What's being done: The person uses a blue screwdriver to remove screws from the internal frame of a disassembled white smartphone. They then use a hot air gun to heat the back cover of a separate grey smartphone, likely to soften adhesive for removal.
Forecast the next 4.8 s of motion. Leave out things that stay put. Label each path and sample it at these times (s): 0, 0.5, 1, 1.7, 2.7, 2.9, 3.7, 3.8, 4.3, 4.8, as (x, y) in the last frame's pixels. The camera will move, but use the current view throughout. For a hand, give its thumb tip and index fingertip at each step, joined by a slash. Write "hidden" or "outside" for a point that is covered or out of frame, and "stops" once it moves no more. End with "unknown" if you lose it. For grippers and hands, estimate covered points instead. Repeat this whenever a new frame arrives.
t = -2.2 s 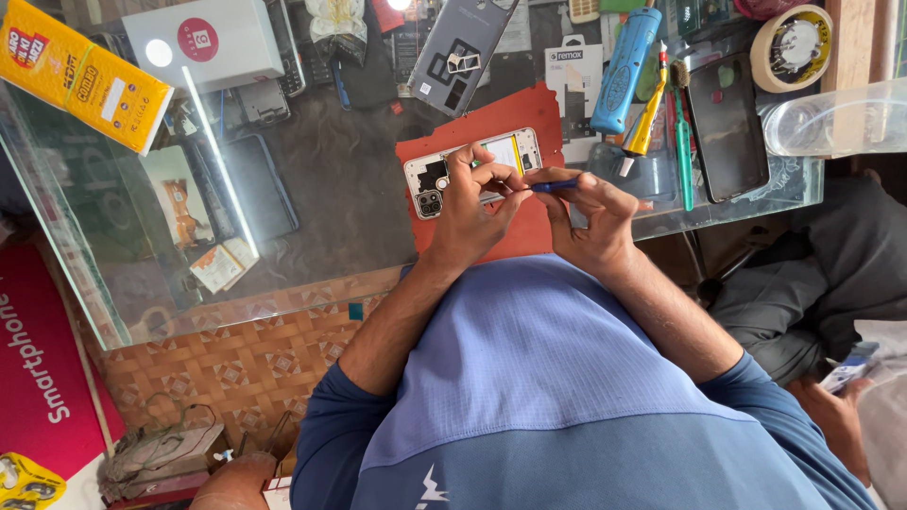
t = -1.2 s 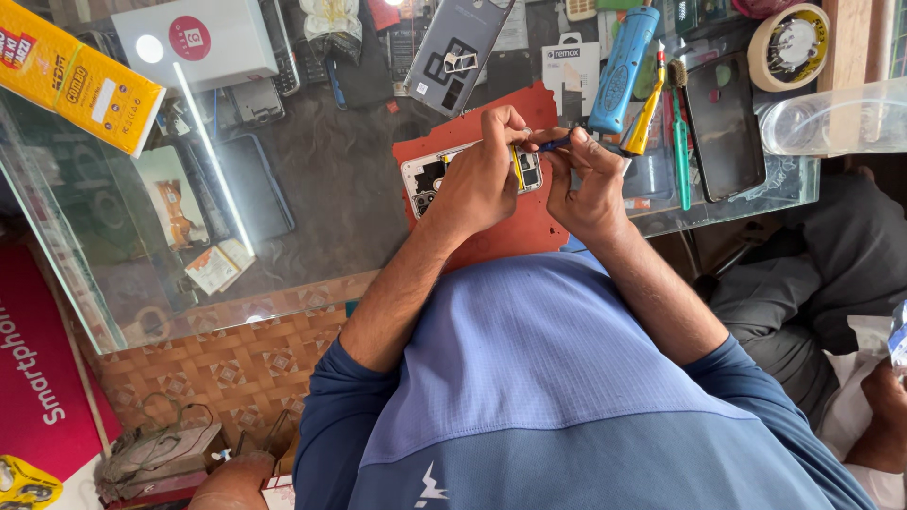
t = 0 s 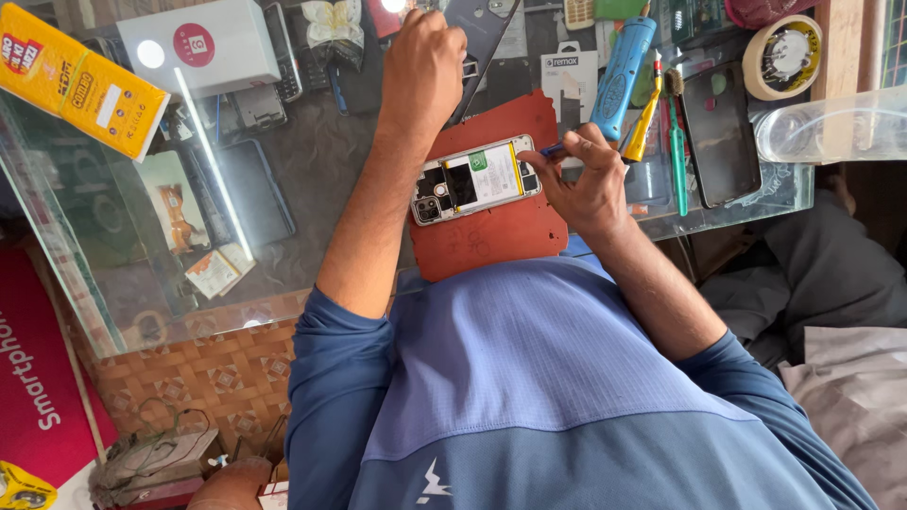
small blue screwdriver: (554, 150) (548, 151) (561, 156) (542, 161) (556, 200) (541, 204) (552, 195) (555, 199) (546, 198) (534, 195)
left hand: (455, 45)/(456, 49) (459, 53)/(448, 38) (464, 98)/(449, 76) (492, 189)/(468, 167) (515, 212)/(504, 202) (514, 209)/(498, 194) (509, 205)/(510, 175) (506, 205)/(510, 177) (456, 63)/(448, 63) (447, 59)/(445, 53)
right hand: (525, 146)/(574, 128) (527, 147)/(562, 134) (531, 151)/(577, 147) (539, 167)/(562, 151) (534, 207)/(590, 199) (543, 206)/(566, 215) (547, 201)/(569, 198) (530, 199)/(570, 195) (532, 200)/(559, 186) (523, 216)/(546, 200)

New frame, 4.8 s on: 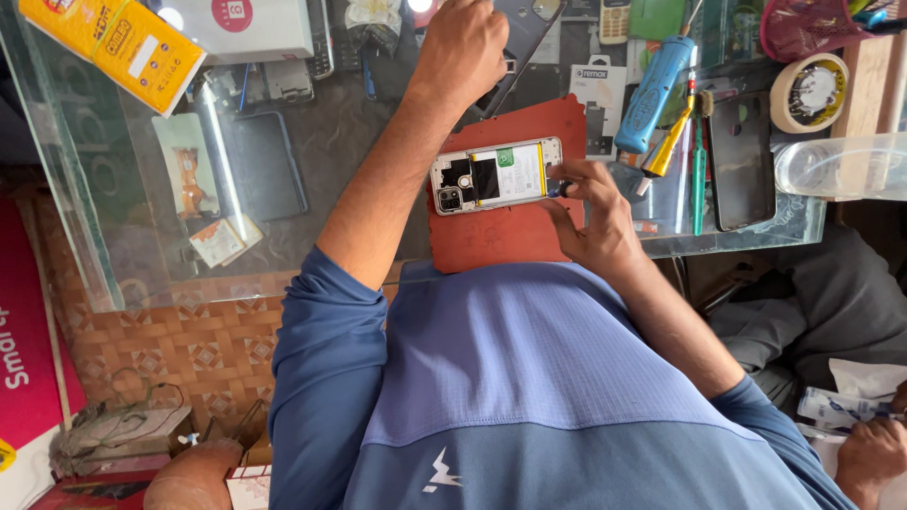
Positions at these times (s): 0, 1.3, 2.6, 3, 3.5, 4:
small blue screwdriver: (563, 186) (566, 181) (469, 176) stops
left hand: (487, 47)/(486, 40) (449, 163)/(431, 145) (450, 195)/(423, 166) (450, 199)/(432, 163) (454, 204)/(434, 167) (469, 208)/(427, 158)
right hand: (547, 206)/(577, 189) (555, 188)/(581, 171) (472, 179)/(481, 171) (475, 181)/(475, 169) (475, 176)/(478, 165) (462, 189)/(480, 175)

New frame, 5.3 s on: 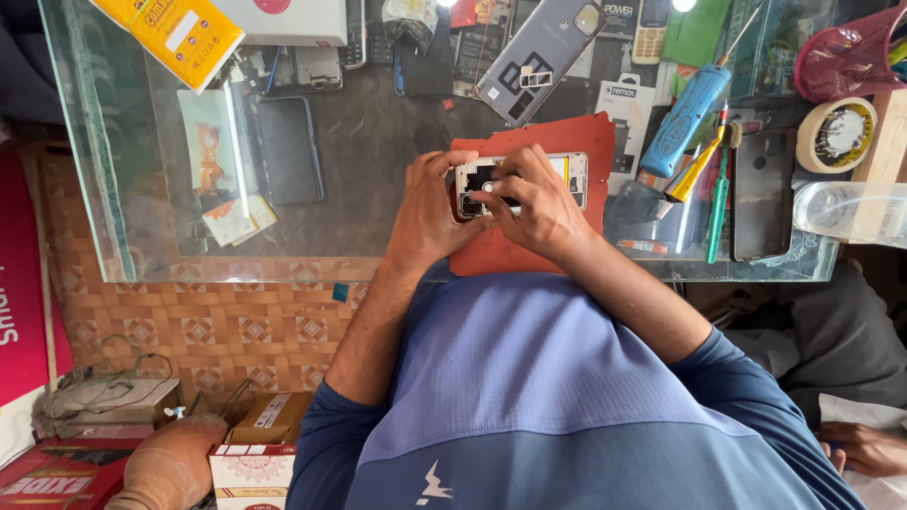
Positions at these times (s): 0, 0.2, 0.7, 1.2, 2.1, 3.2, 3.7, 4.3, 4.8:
small blue screwdriver: (496, 186) (497, 178) (541, 163) (583, 159) (669, 150) stops
opened white smartphone: (520, 186) (520, 185) (520, 182) (549, 180) stops
SIM card tray: (536, 78) (536, 78) (536, 78) (536, 78) (465, 114) (539, 226) (549, 237) (566, 256) (557, 230)
left hand: (494, 222)/(466, 156) (501, 222)/(465, 153) (502, 222)/(464, 153) (533, 111)/(523, 78) (471, 124)/(464, 98) (513, 221)/(498, 230) (520, 231)/(507, 242) (541, 258)/(519, 267) (533, 233)/(516, 241)
right hand: (483, 198)/(503, 181) (486, 184)/(503, 175) (506, 175)/(523, 158) (629, 141)/(641, 103) (526, 77)/(527, 74) (582, 240)/(584, 233) (598, 249)/(595, 241) (588, 259)/(586, 247) (595, 257)/(600, 248)

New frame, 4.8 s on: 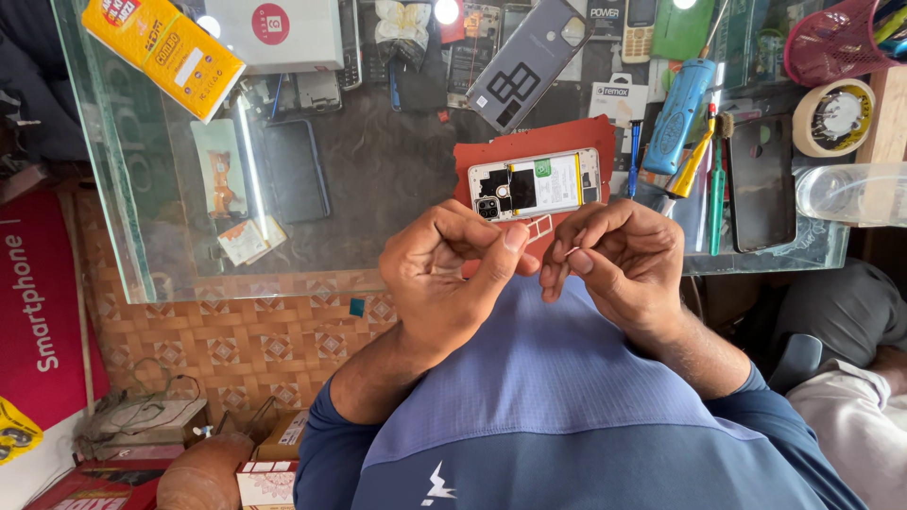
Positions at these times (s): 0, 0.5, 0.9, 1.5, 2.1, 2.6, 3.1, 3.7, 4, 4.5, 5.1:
opened white smartphone: (534, 184) (534, 184) (534, 184) (528, 186) (518, 146) (556, 188) (565, 191) (563, 192) (555, 206) (529, 202) (542, 188)
SIM card tray: (537, 229) (558, 217) (546, 213) (428, 172) (418, 167) (478, 179) (498, 181) (503, 183) hidden hidden hidden
left hand: (514, 234)/(498, 242) (538, 230)/(523, 231) (550, 226)/(537, 208) (425, 170)/(427, 165) (435, 161)/(437, 149) (500, 178)/(499, 163) (508, 182)/(510, 167) (514, 197)/(520, 157) (508, 197)/(514, 154) (453, 174)/(472, 161) (507, 108)/(471, 62)
right hand: (580, 254)/(585, 245) (577, 220)/(574, 210) (570, 208)/(569, 206) (526, 218)/(512, 159) (530, 161)/(512, 124) (570, 173)/(557, 141) (578, 184)/(574, 149) (577, 181)/(571, 147) (565, 190)/(553, 159) (525, 210)/(522, 179) (522, 228)/(493, 200)

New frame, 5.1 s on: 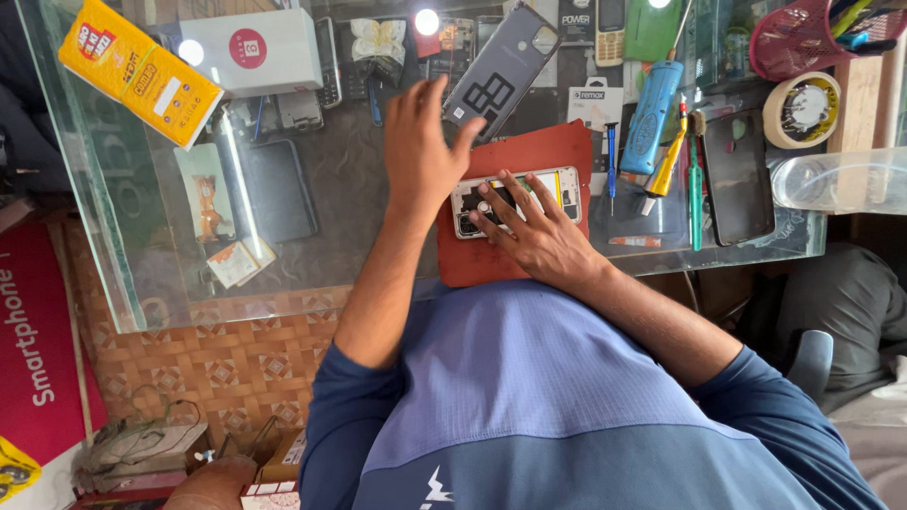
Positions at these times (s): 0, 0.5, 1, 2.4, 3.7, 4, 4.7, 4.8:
grey phone back cover: (502, 72) (468, 53) (430, 96) (392, 102) (381, 111) (378, 121) (412, 98) (417, 98)
light blue electric tool with metal tip: (651, 118) (661, 119) (664, 105) (541, 264) (548, 255) (552, 259) (562, 241) (563, 241)
left hand: (480, 122)/(441, 80) (469, 94)/(446, 76) (444, 123)/(475, 79) (383, 162)/(505, 92) (384, 165)/(495, 116) (461, 171)/(485, 114) (497, 170)/(498, 147) (497, 169)/(496, 146)
right hand: (505, 238)/(473, 212) (651, 158)/(672, 130) (643, 121)/(686, 91) (532, 281)/(545, 235) (538, 273)/(556, 233) (541, 274)/(557, 234) (548, 259)/(572, 220) (550, 256)/(575, 217)

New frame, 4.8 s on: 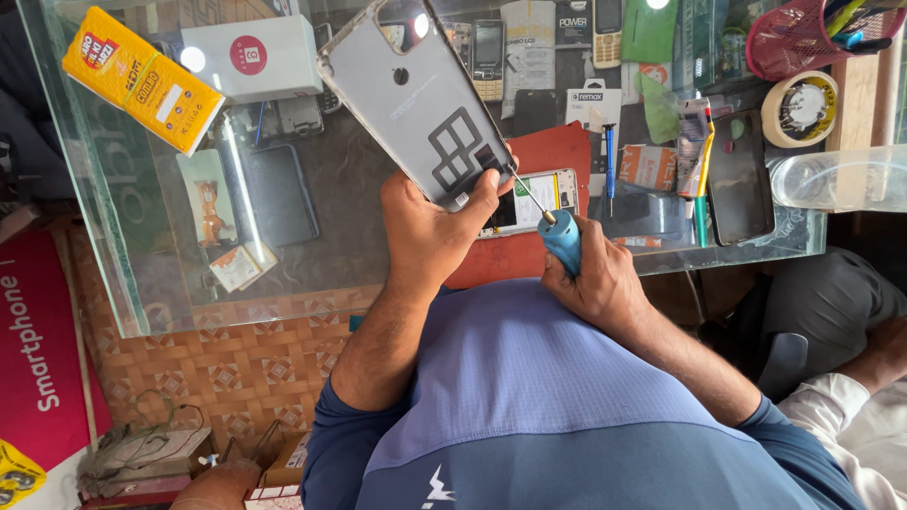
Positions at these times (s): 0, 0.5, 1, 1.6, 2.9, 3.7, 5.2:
grey phone back cover: (414, 102) (444, 95) (447, 93) (413, 90) (431, 92) (439, 98) (447, 105)
light blue electric tool with metal tip: (563, 242) (562, 240) (561, 233) (560, 225) (557, 220) (554, 219) (559, 210)
left hand: (495, 171)/(493, 149) (490, 169)/(485, 161) (498, 161)/(498, 153) (500, 142)/(493, 124) (504, 145)/(502, 133) (513, 148)/(511, 144) (515, 148)/(506, 148)
right hand: (550, 258)/(574, 218) (551, 254)/(575, 217) (552, 248)/(573, 215) (551, 242)/(574, 213) (547, 236)/(570, 209) (543, 237)/(568, 213) (543, 225)/(578, 184)

